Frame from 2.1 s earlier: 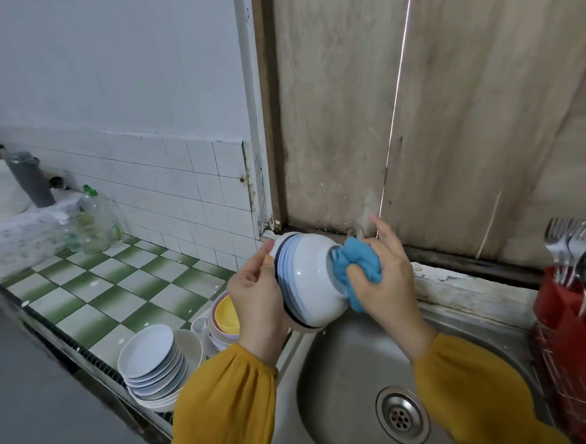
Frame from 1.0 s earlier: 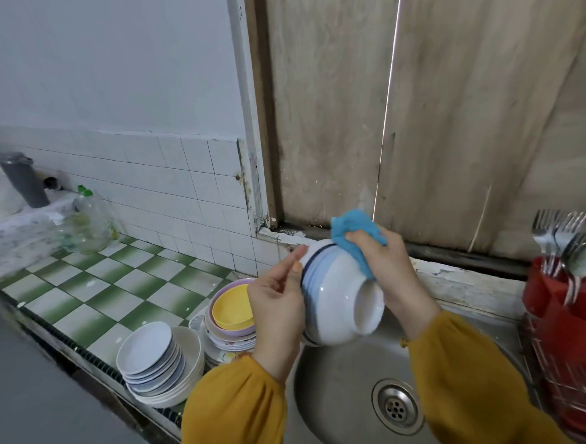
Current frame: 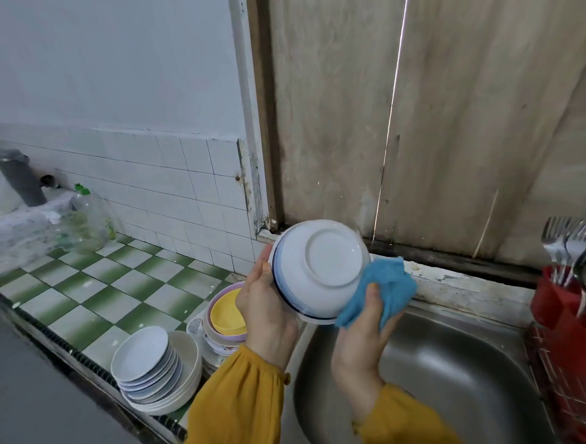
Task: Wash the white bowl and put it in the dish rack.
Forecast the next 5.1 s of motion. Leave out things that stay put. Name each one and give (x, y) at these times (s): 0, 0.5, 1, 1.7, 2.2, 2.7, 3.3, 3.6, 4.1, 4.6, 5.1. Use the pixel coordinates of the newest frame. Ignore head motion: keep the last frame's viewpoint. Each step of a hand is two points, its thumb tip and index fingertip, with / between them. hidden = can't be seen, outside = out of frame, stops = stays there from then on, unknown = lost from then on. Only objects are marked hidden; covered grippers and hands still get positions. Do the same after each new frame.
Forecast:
white bowl with blue stripes: (320, 271) (340, 270) (315, 275) (299, 268) (305, 280) (322, 296) (299, 279) (315, 306) (320, 300) (304, 284) (290, 276)
blue cloth: (383, 288) (402, 244) (335, 252) (305, 302) (312, 259) (307, 260) (307, 311) (313, 276) (307, 276) (289, 309) (281, 304)
left hand: (268, 266)/(272, 249) (289, 245)/(302, 265) (280, 238)/(297, 231) (252, 232)/(279, 218) (265, 232)/(291, 229) (286, 240)/(313, 242) (266, 227)/(290, 228) (281, 250)/(307, 253) (287, 254)/(301, 238) (262, 247)/(282, 231) (243, 230)/(270, 215)
right hand: (373, 280)/(393, 272) (406, 240)/(395, 239) (331, 238)/(344, 221) (314, 307)/(290, 305) (330, 268)/(304, 267) (318, 272)/(296, 259) (307, 314)/(281, 302) (332, 285)/(307, 288) (298, 264)/(309, 245) (267, 311)/(262, 289) (285, 302)/(255, 281)

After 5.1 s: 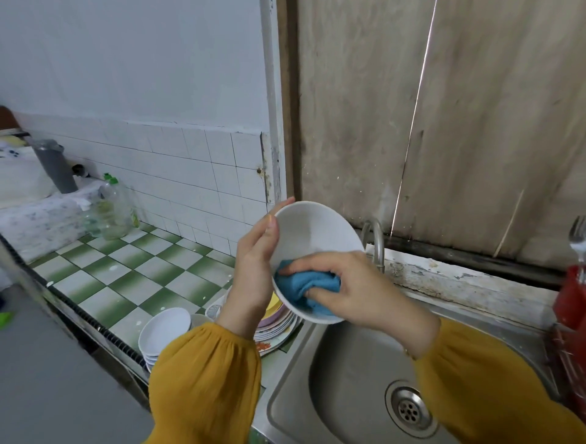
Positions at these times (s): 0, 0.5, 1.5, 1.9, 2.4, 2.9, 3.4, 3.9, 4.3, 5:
white bowl with blue stripes: (317, 259) (325, 274) (311, 258) (331, 284) (326, 271) (317, 277) (327, 291) (323, 303) (317, 287) (317, 317)
blue cloth: (307, 287) (316, 267) (320, 286) (328, 249) (302, 290) (316, 312) (324, 288) (319, 259) (302, 312) (327, 265)
left hand: (275, 214)/(299, 201) (301, 226)/(314, 219) (285, 207)/(311, 205) (309, 234)/(323, 225) (285, 233)/(301, 221) (284, 237)/(304, 226) (298, 243)/(312, 234) (288, 254)/(304, 245) (273, 268)/(288, 252) (276, 267)/(298, 260)
right hand: (309, 285)/(283, 264) (318, 268)/(296, 246) (336, 286)/(306, 288) (321, 246)/(329, 225) (283, 282)/(279, 265) (322, 315)/(295, 314) (328, 287)/(305, 273) (328, 263)/(314, 272) (301, 314)/(281, 298) (337, 274)/(326, 283)

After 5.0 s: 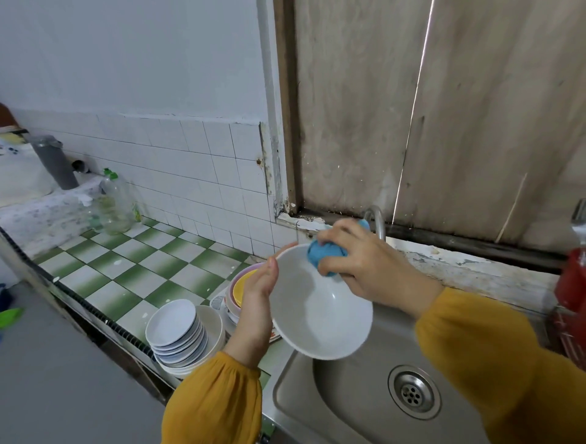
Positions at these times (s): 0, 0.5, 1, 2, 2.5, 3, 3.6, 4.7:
white bowl with blue stripes: (320, 303) (319, 294) (319, 306) (345, 307) (496, 337) outside outside outside
blue cloth: (329, 252) (294, 295) (291, 295) (375, 326) outside outside outside outside
left hand: (278, 255)/(300, 248) (273, 260)/(292, 250) (274, 266)/(292, 258) (310, 252)/(344, 276) outside/(482, 308) outside outside outside
right hand: (339, 261)/(328, 270) (292, 302)/(278, 296) (289, 290)/(282, 275) (354, 355)/(354, 315) outside outside outside unknown

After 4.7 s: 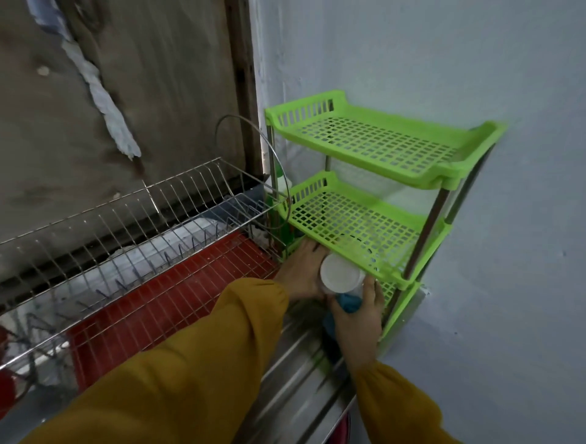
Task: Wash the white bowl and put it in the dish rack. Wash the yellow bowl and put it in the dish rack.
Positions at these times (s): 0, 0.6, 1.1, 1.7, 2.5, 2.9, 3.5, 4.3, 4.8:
white bowl with blue stripes: (342, 276) (347, 274) (338, 264) (338, 264) hidden hidden hidden hidden hidden
blue cloth: (344, 308) (344, 301) (317, 322) outside hidden outside hidden hidden hidden
left hand: (335, 293)/(331, 242) (347, 287)/(334, 239) (292, 312)/(277, 269) outside unknown
right hand: (331, 297)/(369, 276) (333, 292)/(363, 280) (301, 321)/(315, 290) outside unknown

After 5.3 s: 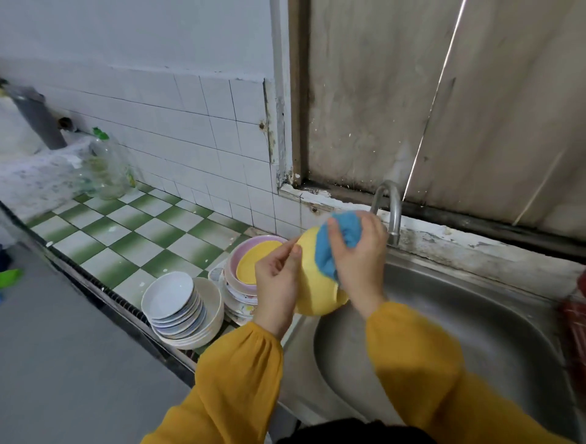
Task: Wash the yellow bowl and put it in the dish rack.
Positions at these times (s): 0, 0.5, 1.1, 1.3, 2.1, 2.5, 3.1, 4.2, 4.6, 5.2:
blue cloth: (337, 241) (388, 226) (434, 276) (440, 237) (406, 260) (412, 249) (441, 271) (348, 261) (360, 309) (368, 261)
yellow bowl: (318, 273) (364, 273) (369, 242) (377, 258) (342, 247) (350, 248) (359, 245) (365, 286) (359, 274) (364, 270)
left hand: (296, 247)/(304, 237) (333, 244)/(342, 227) (324, 230)/(338, 217) (344, 232)/(352, 216) (301, 231)/(306, 217) (313, 234)/(319, 221) (316, 240)/(327, 225) (329, 238)/(342, 223) (331, 223)/(352, 207) (329, 229)/(344, 203)
right hand: (333, 215)/(342, 222) (380, 205)/(385, 209) (429, 263)/(449, 247) (424, 216)/(430, 210) (397, 247)/(398, 231) (409, 230)/(417, 215) (438, 253)/(452, 245) (330, 274)/(330, 260) (339, 310)/(327, 294) (366, 253)/(350, 237)

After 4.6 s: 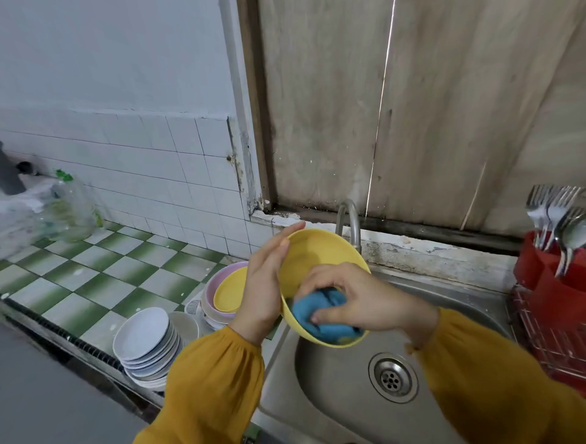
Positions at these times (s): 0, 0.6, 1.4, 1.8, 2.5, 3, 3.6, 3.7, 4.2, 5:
blue cloth: (323, 314) (330, 271) (307, 286) (311, 272) (322, 294) (307, 323) (367, 241) (369, 234) (368, 262) (358, 292)
yellow bowl: (322, 284) (326, 280) (314, 297) (321, 305) (309, 302) (305, 296) (344, 306) (344, 305) (331, 307) (321, 260)
left hand: (290, 239)/(307, 224) (289, 244)/(300, 221) (286, 259)/(298, 235) (292, 262)/(306, 236) (273, 270)/(292, 245) (269, 275)/(287, 253) (334, 315)/(326, 294) (343, 317)/(329, 300) (338, 299)/(319, 262) (281, 253)/(306, 248)
right hand: (305, 318)/(293, 304) (327, 264)/(312, 251) (303, 282)/(299, 263) (305, 268)/(309, 253) (339, 302)/(322, 310) (293, 350)/(279, 327) (354, 275)/(342, 225) (351, 257)/(349, 213) (358, 240)/(368, 261) (338, 296)/(352, 281)

